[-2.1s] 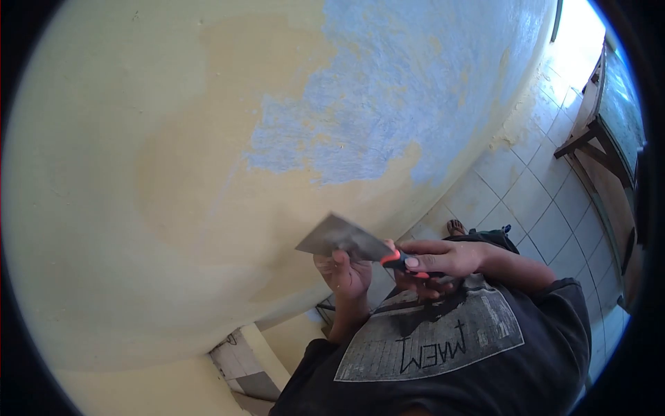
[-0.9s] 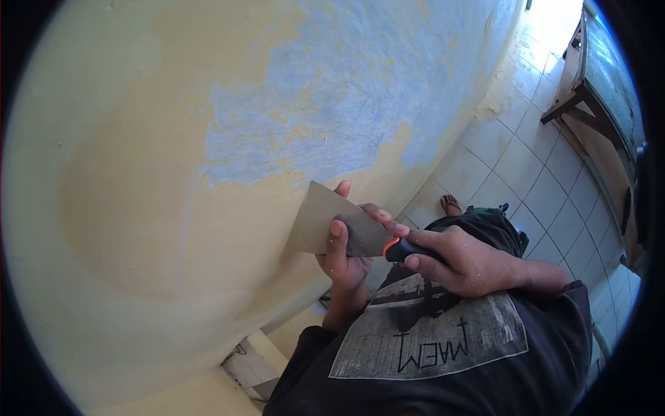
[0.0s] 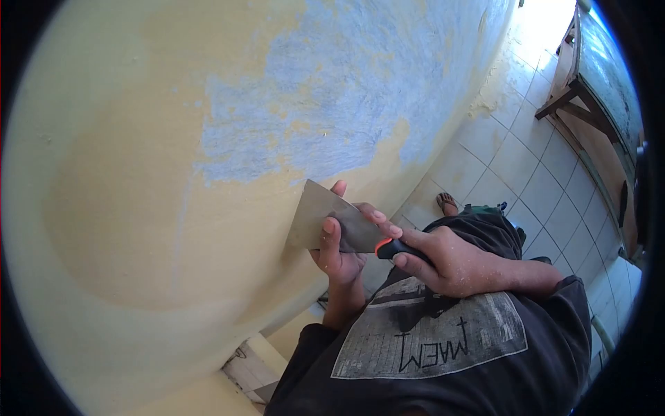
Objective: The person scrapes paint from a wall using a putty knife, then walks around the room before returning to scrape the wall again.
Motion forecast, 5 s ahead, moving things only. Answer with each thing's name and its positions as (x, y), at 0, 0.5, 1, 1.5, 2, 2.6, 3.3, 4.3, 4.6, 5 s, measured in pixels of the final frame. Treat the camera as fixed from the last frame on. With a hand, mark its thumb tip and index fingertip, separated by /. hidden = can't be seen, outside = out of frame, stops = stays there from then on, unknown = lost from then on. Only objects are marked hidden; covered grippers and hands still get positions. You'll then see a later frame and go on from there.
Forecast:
putty knife with black and orange handle: (361, 233) (362, 232) (353, 235) (360, 230) (341, 234) (331, 238) (353, 241) (349, 235) (354, 230) (344, 229)
left hand: (319, 223)/(331, 179) (317, 222)/(329, 179) (311, 227)/(323, 183) (312, 222)/(323, 181) (295, 228)/(303, 187) (285, 234)/(291, 192) (308, 235)/(345, 205) (303, 228)/(338, 199) (306, 223)/(343, 196) (298, 218)/(334, 192)
right hand: (402, 262)/(401, 248) (408, 260)/(409, 252) (399, 262)/(403, 253) (401, 256)/(403, 248) (389, 259)/(392, 251) (380, 264)/(380, 251) (395, 269)/(394, 257) (394, 259)/(392, 247) (398, 258)/(400, 249) (391, 254)/(393, 247)

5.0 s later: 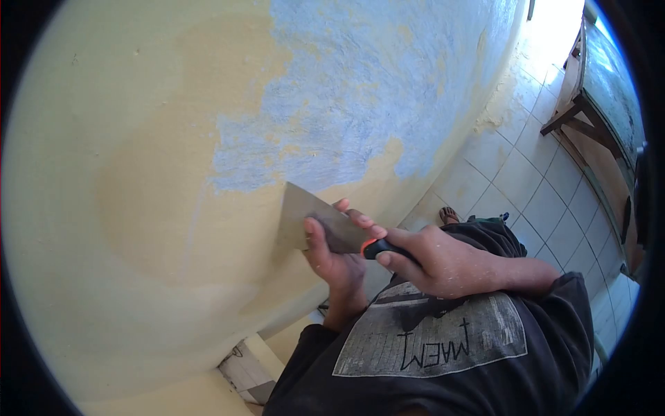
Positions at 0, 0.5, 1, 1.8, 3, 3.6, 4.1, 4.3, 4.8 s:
putty knife with black and orange handle: (344, 234) (329, 250) (329, 247) (340, 242) (337, 248) (338, 244) (358, 249) (344, 246) (339, 245)
left hand: (300, 222)/(336, 198) (281, 240)/(315, 214) (281, 237)/(320, 214) (292, 234)/(327, 209) (291, 239)/(324, 214) (293, 235)/(324, 211) (317, 238)/(353, 214) (302, 234)/(339, 208) (294, 231)/(331, 208)
right hand: (388, 260)/(390, 254) (375, 276)/(379, 264) (373, 274)/(380, 262) (382, 272)/(388, 258) (377, 279)/(384, 262) (381, 267)/(386, 258) (397, 275)/(402, 266) (382, 274)/(379, 258) (377, 274)/(379, 260)

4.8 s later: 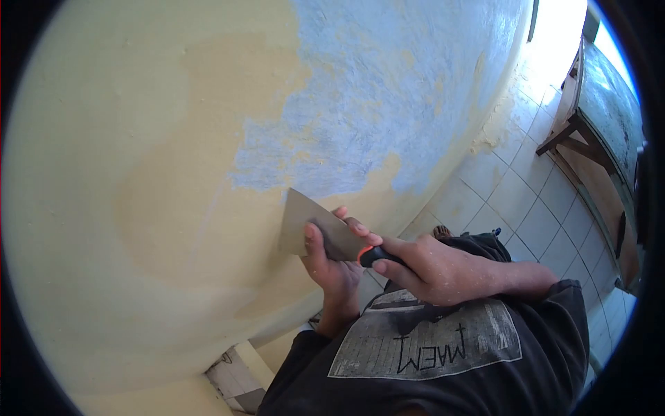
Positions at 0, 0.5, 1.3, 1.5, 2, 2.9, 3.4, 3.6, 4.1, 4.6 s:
putty knife with black and orange handle: (342, 241) (323, 252) (343, 235) (349, 235) (309, 247) (372, 243) (480, 87) (352, 313) (485, 57) (540, 17)
left hand: (298, 227)/(335, 207) (274, 243)/(311, 217) (292, 224)/(331, 199) (303, 225)/(341, 200) (259, 244)/(291, 212) (341, 252)/(363, 217) (388, 299)/(386, 295) (375, 326)/(373, 326) (393, 312)/(392, 311) (435, 279)/(431, 279)
right hand: (379, 269)/(380, 258) (364, 276)/(370, 265) (384, 261)/(385, 253) (387, 262)/(390, 255) (357, 272)/(359, 258) (416, 260)/(410, 241) (484, 133)/(489, 111) (393, 323)/(387, 296) (484, 94)/(490, 83) (558, 38)/(547, 31)

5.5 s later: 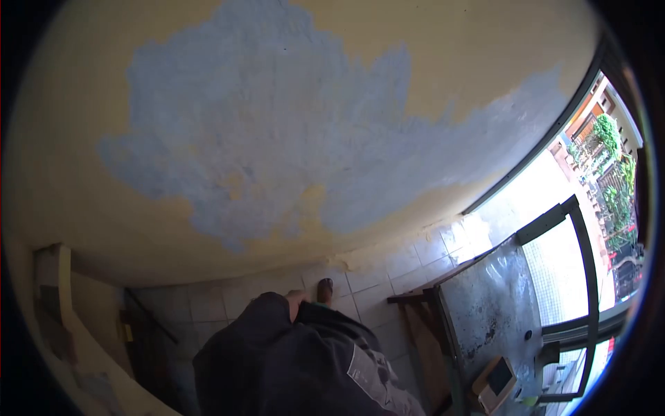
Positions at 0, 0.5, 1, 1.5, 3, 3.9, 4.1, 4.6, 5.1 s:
putty knife with black and orange handle: (431, 217) (443, 227) (401, 265) (398, 306) outside hidden hidden hidden (425, 396)
left hand: (307, 306)/(307, 302) (307, 273)/(306, 273) (339, 386)/(340, 388) (336, 405)/(334, 404) outside outside outside outside outside
right hand: (389, 339)/(385, 341) (433, 214)/(430, 219) (395, 270)/(397, 270) (399, 318)/(400, 318) outside outside outside outside (422, 402)/(424, 398)

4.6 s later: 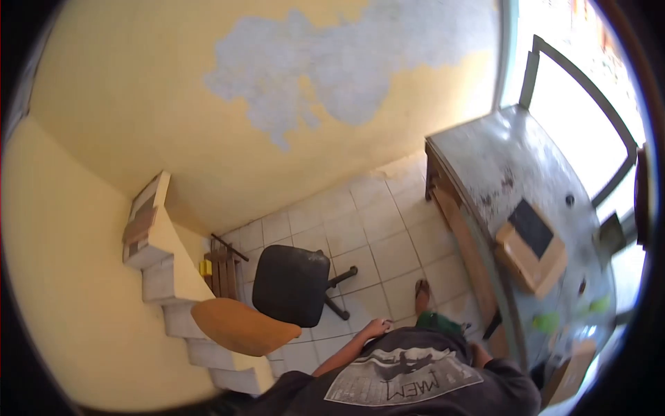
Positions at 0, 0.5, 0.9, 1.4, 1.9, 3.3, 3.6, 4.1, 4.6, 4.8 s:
putty knife with black and orange handle: hidden (450, 256) (409, 229) (354, 195) (306, 165) (207, 103) stops
left hand: (390, 325)/(391, 322) (376, 285)/(371, 285) (386, 269)/(381, 266) (337, 229)/(338, 233) (310, 212)/(316, 219) (203, 100)/(209, 99) stops
right hand: (464, 340)/(468, 342) (446, 260)/(452, 262) (435, 254)/(445, 257) (402, 222)/(412, 223) (309, 170)/(314, 176) (208, 107)/(211, 105) (209, 109)/(211, 112) (211, 108)/(214, 112) (208, 105)/(212, 111) (207, 105)/(210, 111)

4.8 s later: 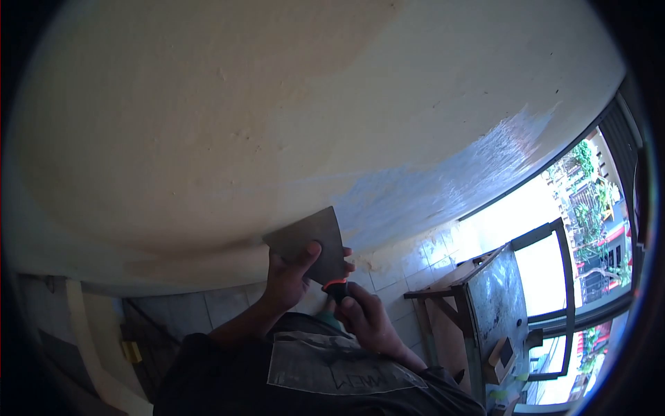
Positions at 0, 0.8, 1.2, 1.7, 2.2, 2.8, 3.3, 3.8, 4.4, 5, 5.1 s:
putty knife with black and orange handle: (325, 266) (325, 269) (327, 268) (325, 266) (327, 267) (331, 266) (332, 266) (339, 267) (340, 261) stops
left hand: (315, 243)/(326, 230) (313, 239)/(324, 225) (318, 245)/(329, 230) (316, 242)/(328, 229) (314, 240)/(326, 224) (318, 236)/(331, 221) (323, 234)/(334, 218) (327, 235)/(336, 217) stops
right hand: (347, 298)/(336, 302) (347, 298)/(330, 295) (347, 298)/(330, 293) (346, 299)/(331, 298) (348, 297)/(330, 295) (350, 297)/(330, 293) (353, 297)/(330, 295) (359, 299)/(338, 298) stops

